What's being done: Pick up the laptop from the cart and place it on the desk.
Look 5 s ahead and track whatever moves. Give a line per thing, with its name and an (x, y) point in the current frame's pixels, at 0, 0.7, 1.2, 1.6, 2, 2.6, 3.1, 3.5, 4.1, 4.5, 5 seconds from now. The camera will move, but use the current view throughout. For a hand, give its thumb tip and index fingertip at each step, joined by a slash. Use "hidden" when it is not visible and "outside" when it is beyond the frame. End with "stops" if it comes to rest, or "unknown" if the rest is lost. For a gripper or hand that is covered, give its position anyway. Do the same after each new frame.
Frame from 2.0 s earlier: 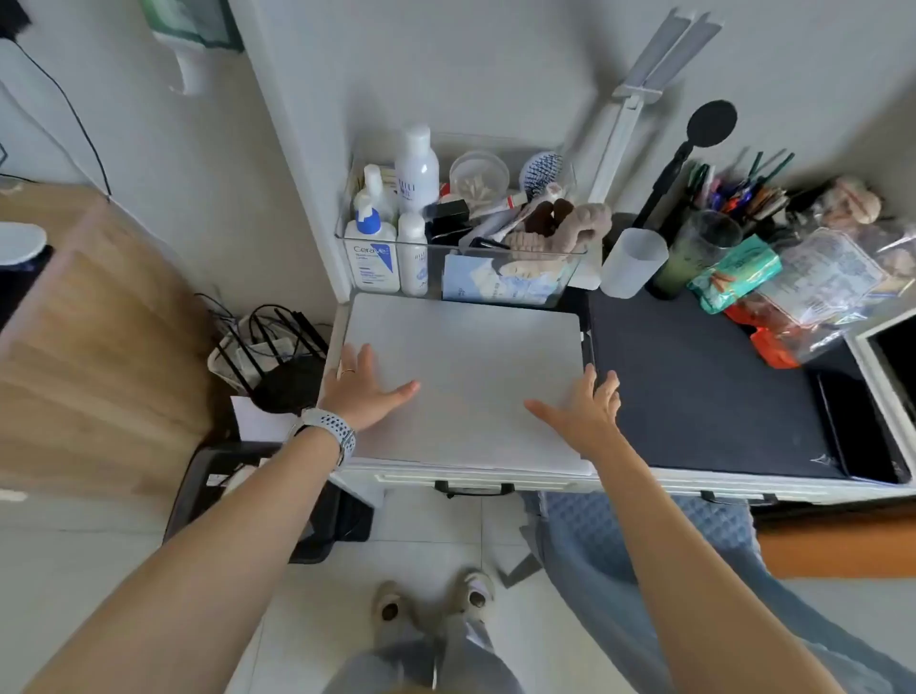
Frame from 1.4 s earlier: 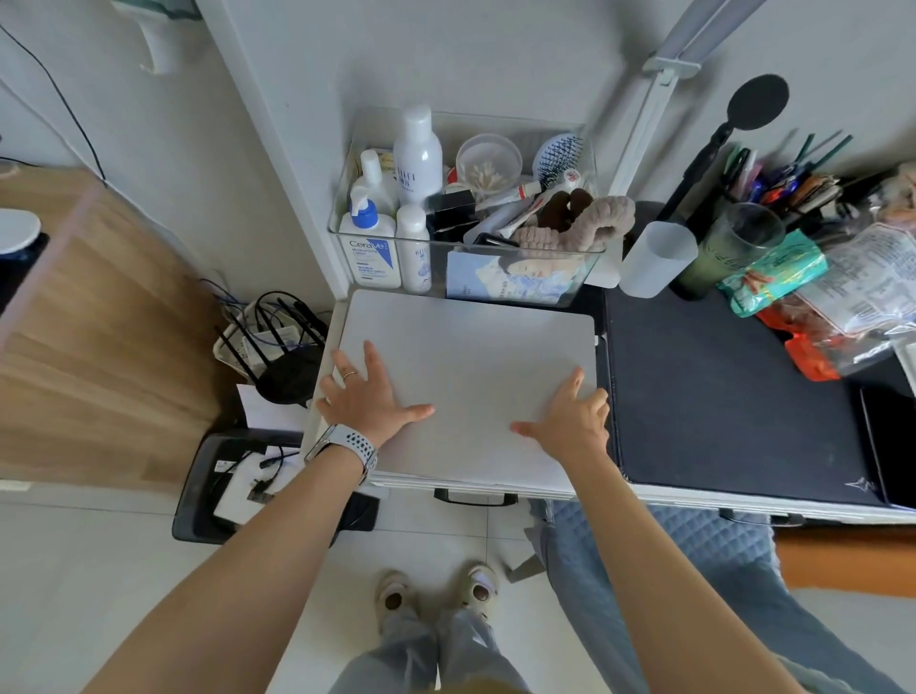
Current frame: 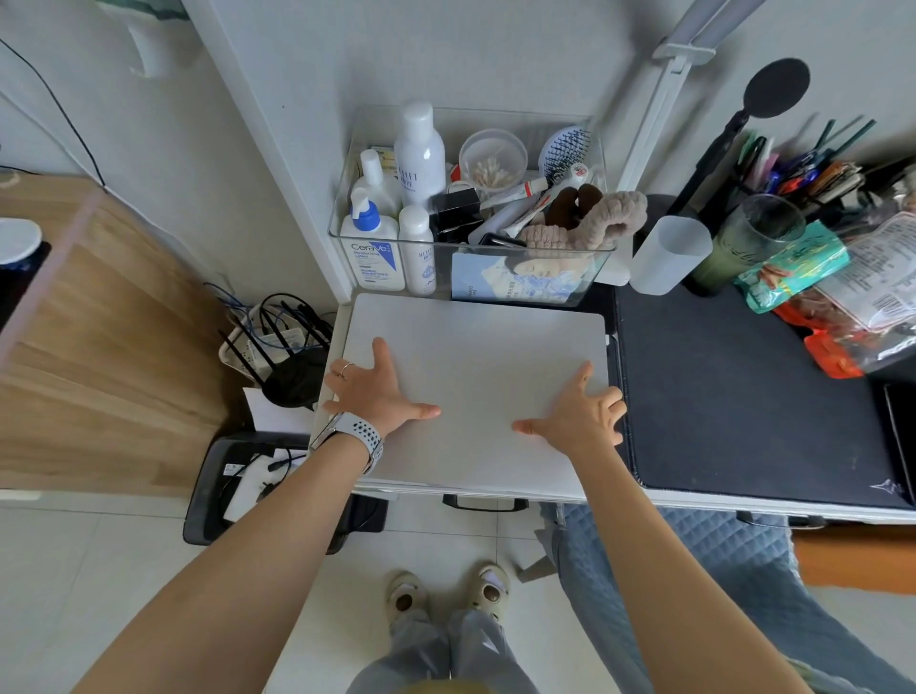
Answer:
silver laptop: (475, 396) (477, 402) (473, 411) (339, 452) outside outside outside outside outside outside outside
left hand: (441, 410)/(377, 341) (443, 413)/(384, 349) (430, 424)/(360, 345) (277, 495)/(144, 397) outside unknown
right hand: (510, 425)/(593, 362) (531, 418)/(592, 359) (530, 428)/(606, 354) (421, 452)/(498, 333) outside/(9, 446) outside outside outside outside outside outside

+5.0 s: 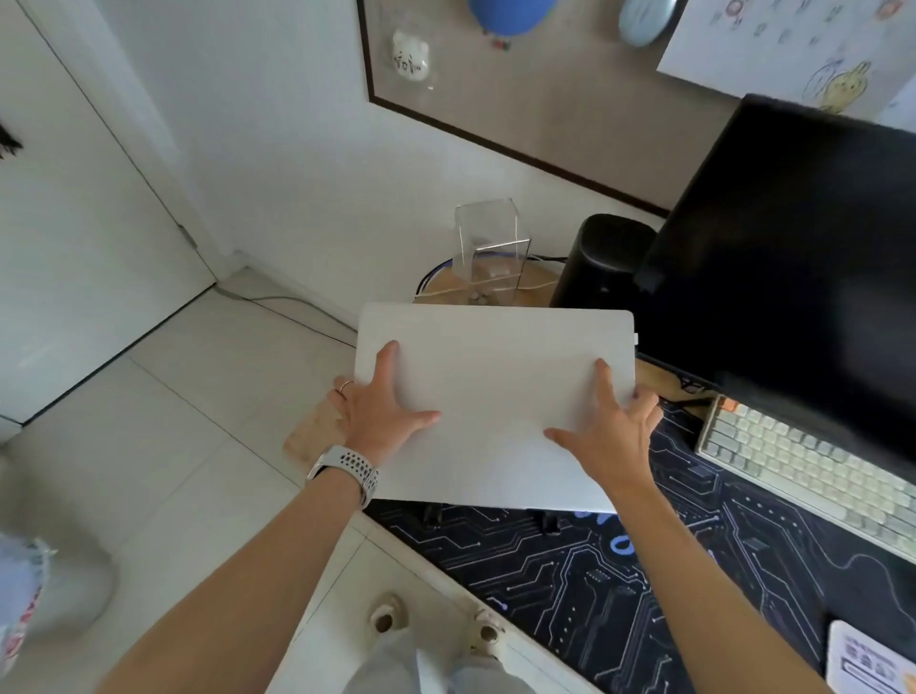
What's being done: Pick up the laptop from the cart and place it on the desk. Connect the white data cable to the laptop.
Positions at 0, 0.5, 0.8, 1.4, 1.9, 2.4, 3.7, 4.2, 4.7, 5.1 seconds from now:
silver laptop: (494, 403) (496, 428) (489, 430) (483, 431) (483, 432) (491, 437) stops
white data cable: (458, 289) (458, 289) (458, 289) (458, 289) (458, 289) (458, 289) (458, 289) (458, 289) (458, 289) (446, 330)
left hand: (443, 408)/(394, 343) (446, 431)/(408, 370) (444, 436)/(407, 376) (441, 435)/(400, 377) (436, 436)/(394, 378) (425, 352)/(363, 294) (303, 281)/(275, 243) (330, 287)/(323, 273) (378, 345)/(382, 342) (400, 364)/(403, 359)
right hand: (547, 427)/(600, 363) (549, 453)/(595, 395) (542, 453)/(588, 396) (537, 452)/(579, 396) (538, 451)/(581, 396) (567, 343)/(620, 305) (348, 253)/(386, 220) (355, 267)/(375, 240) (389, 329)/(391, 328) (399, 333)/(401, 337)

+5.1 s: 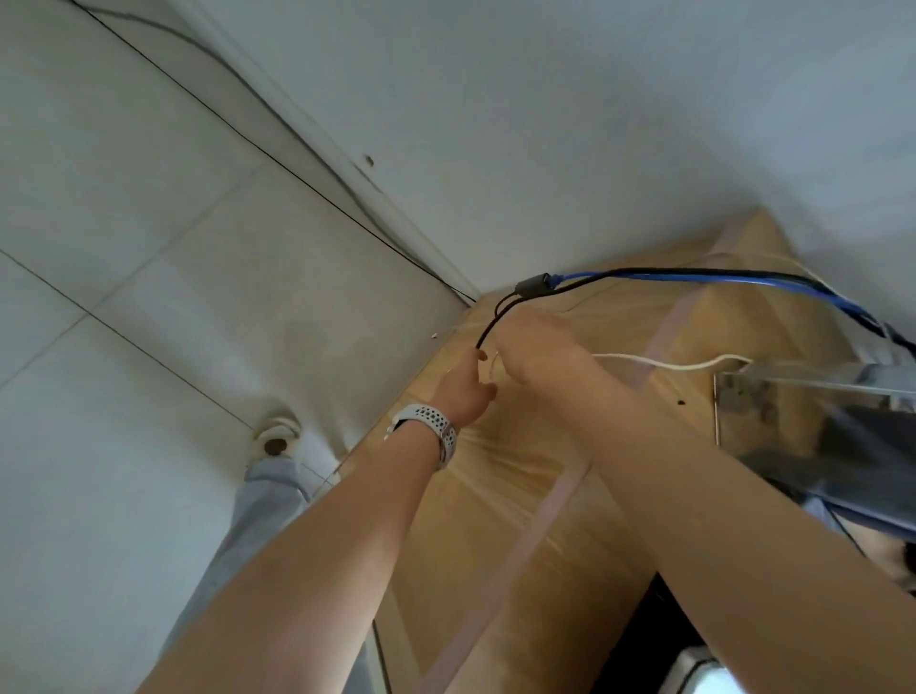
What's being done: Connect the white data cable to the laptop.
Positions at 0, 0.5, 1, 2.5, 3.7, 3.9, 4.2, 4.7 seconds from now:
silver laptop: (711, 678) (711, 678) (711, 678) (730, 690) (731, 686) (727, 683) (724, 685) (722, 677)
white data cable: (601, 356) (499, 311) (720, 397) (620, 440) (607, 415) (606, 411) (615, 399) (623, 390)
left hand: (494, 386)/(489, 360) (471, 358)/(490, 348) (590, 566)/(593, 513) (613, 664)/(600, 671) (624, 662)/(615, 682) (634, 663)/(628, 689) (636, 655)/(626, 683) (630, 667)/outside
right hand: (521, 345)/(510, 338) (554, 301)/(522, 287) (684, 643)/(662, 608) (699, 658)/(682, 592) (701, 680)/(678, 616) (698, 675)/(679, 614) (694, 660)/(682, 601) (687, 650)/(675, 599)

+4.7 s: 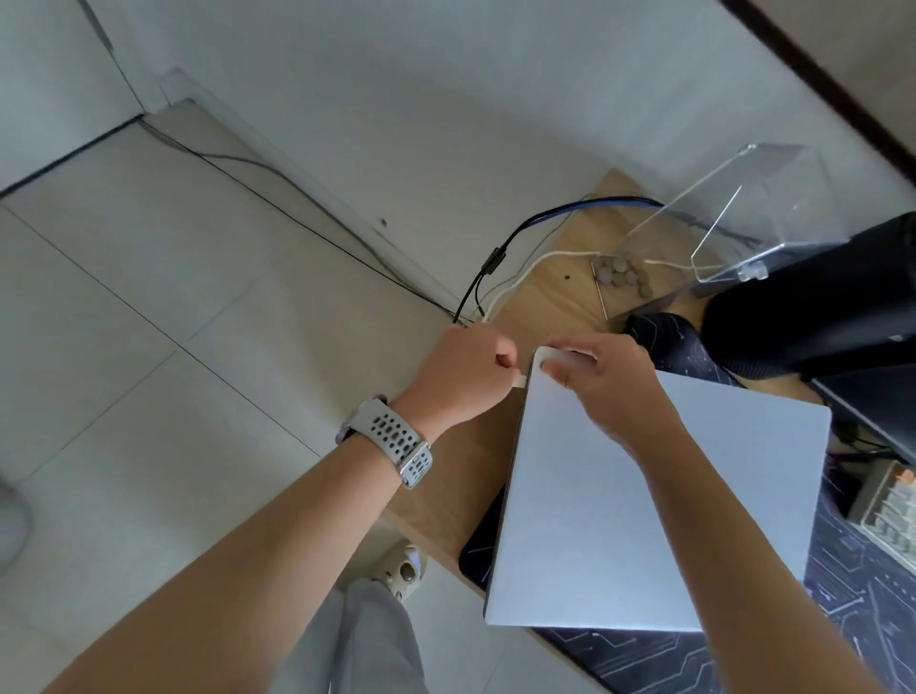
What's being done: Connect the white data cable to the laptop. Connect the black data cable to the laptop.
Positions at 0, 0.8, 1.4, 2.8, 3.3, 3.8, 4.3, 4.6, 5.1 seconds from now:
white data cable: (527, 272) (520, 297) stops
thick black HDMI cable: (521, 229) (521, 229) (521, 229) (499, 134) (510, 138) (503, 114) (523, 115) (531, 178) (465, 284)
left hand: (507, 366)/(507, 387) (405, 129)/(407, 135) (461, 190)/(462, 197) (565, 110)/(556, 103) (564, 71)/(555, 63) (534, 161)/(515, 192) (505, 204)/(510, 208) (542, 269)/(519, 297) (465, 399)/(460, 425)
right hand: (541, 355)/(538, 339) (612, 187)/(633, 146) (547, 215)/(571, 198) (453, 197)/(462, 207) (520, 218)/(500, 236) (489, 258)/(478, 247) (636, 253)/(637, 232) (616, 311)/(632, 266) (467, 432)/(461, 388)

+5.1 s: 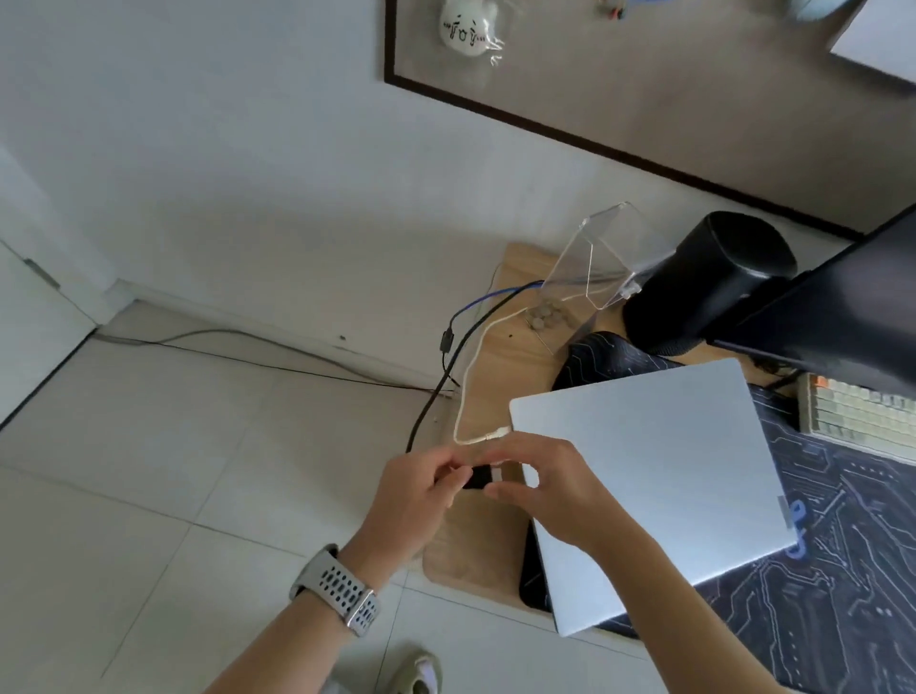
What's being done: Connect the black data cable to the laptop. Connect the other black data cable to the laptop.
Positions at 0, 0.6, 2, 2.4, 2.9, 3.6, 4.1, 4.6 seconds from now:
thick black HDMI cable: (439, 384) (422, 399) (424, 394) (422, 392) (420, 387) (420, 385) (438, 378) (438, 378)
left hand: (472, 464)/(476, 483) (478, 456)/(474, 468) (479, 441)/(479, 465) (488, 450)/(482, 453) (465, 466)/(481, 458) (482, 461)/(488, 455) (411, 284)/(408, 285) (406, 249)/(399, 240)
right hand: (483, 487)/(466, 457) (507, 463)/(518, 400) (504, 495)/(507, 392) (519, 498)/(516, 395) (520, 499)/(515, 395) (523, 503)/(512, 398) (504, 374)/(528, 283) (456, 250)/(497, 203)

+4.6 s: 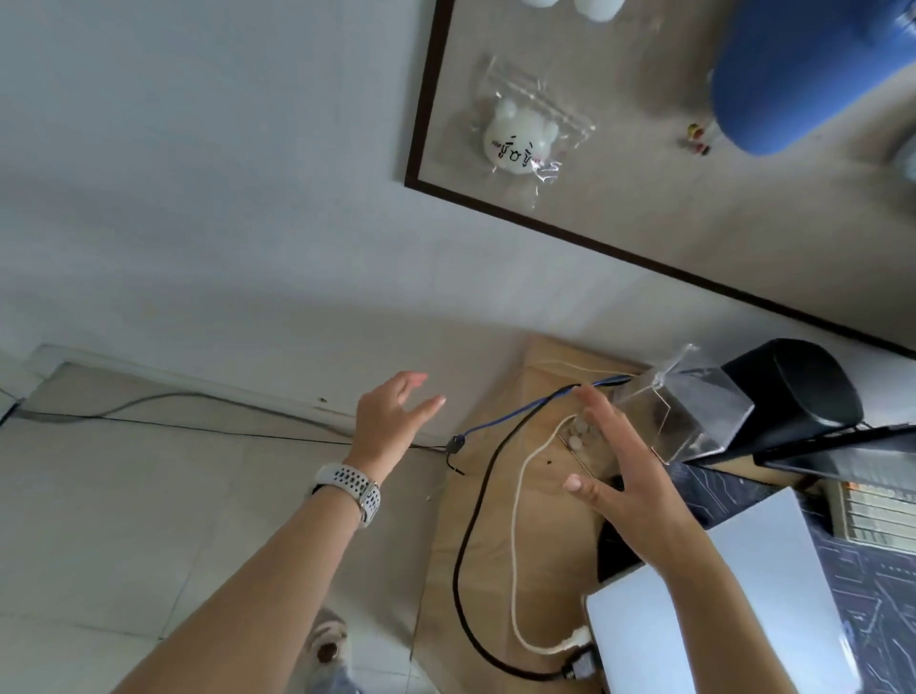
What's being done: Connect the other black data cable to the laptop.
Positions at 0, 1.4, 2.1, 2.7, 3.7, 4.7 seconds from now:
silver laptop: (730, 608) (730, 608) (730, 608) (730, 608) (730, 608) (717, 630)
black adapter cable with blue lead: (455, 445) (415, 452) (424, 478) (473, 575) (471, 603) (471, 573)
left hand: (443, 397)/(429, 376) (457, 415)/(451, 429) (468, 410)/(472, 424) outside/(515, 689) outside (537, 669)/outside
right hand: (551, 479)/(576, 384) (502, 442)/(520, 401) (392, 594)/(375, 594) outside outside/(564, 662) (599, 646)/(588, 584)

